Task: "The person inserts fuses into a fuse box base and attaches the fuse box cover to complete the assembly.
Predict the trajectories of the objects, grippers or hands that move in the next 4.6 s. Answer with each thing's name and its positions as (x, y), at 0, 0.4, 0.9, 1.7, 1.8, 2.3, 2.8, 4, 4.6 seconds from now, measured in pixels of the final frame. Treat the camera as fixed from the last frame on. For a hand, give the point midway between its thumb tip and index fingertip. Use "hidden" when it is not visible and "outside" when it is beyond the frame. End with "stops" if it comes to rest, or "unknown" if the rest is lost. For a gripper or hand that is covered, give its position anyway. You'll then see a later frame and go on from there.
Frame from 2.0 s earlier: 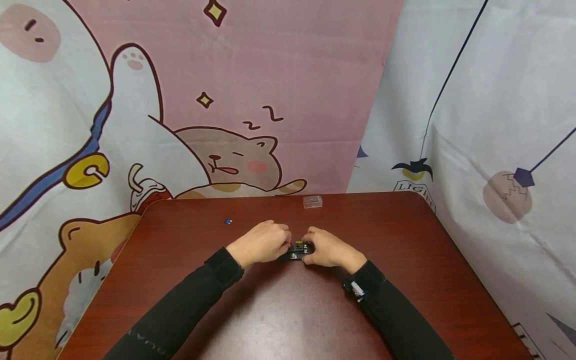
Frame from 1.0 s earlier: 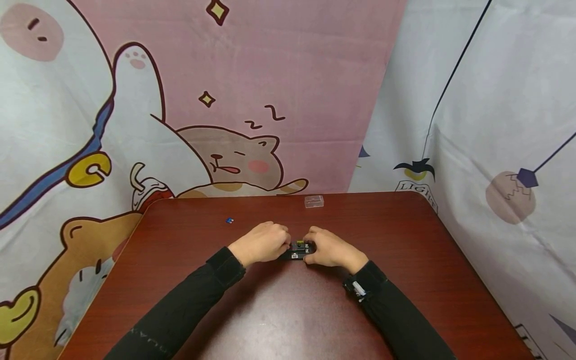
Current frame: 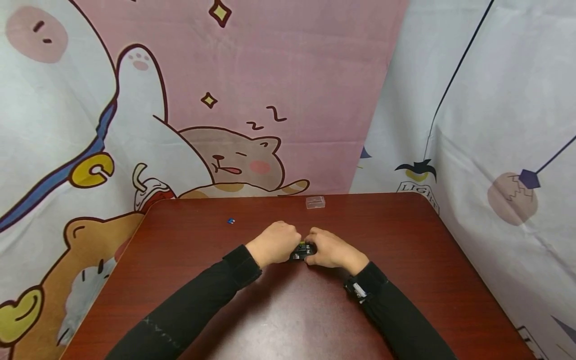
small blue blade fuse: (231, 221) (231, 221) (231, 221) (231, 221) (231, 221) (232, 221) (232, 221) hidden (285, 229)
left hand: (291, 250) (290, 249) (267, 236) (218, 220) (221, 221) (226, 222) (228, 223) (254, 221) (281, 233)

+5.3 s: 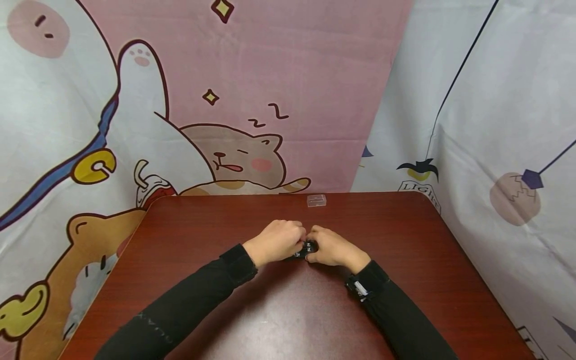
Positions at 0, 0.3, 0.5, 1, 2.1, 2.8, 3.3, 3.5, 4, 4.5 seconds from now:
left hand: (300, 246) (301, 248) (301, 248) (300, 248) (300, 250) (301, 249) (303, 248) (303, 248) (299, 246) (287, 252)

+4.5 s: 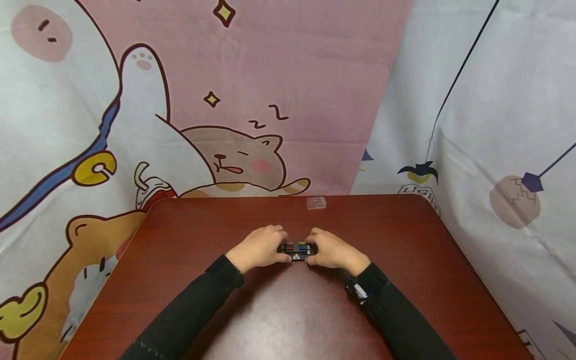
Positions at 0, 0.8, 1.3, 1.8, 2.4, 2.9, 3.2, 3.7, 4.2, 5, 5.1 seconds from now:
clear plastic fuse box cover: (316, 203) (316, 203) (316, 203) (316, 203) (316, 203) (315, 203) (315, 203) (315, 203) (316, 205) (308, 221) (305, 224)
right hand: (304, 256) (304, 256) (304, 255) (313, 243) (323, 204) (321, 202) (319, 202) (321, 202) (321, 204) (315, 224) (312, 227)

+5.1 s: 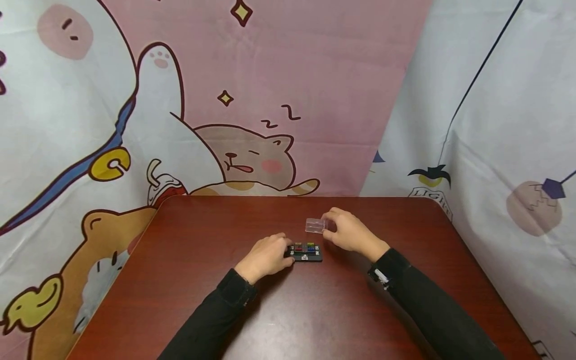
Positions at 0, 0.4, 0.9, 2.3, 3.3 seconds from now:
clear plastic fuse box cover: (315, 225) (310, 234) (306, 241) (305, 245) (305, 247)
right hand: (322, 228) (317, 237) (313, 244) (310, 248) (308, 249)

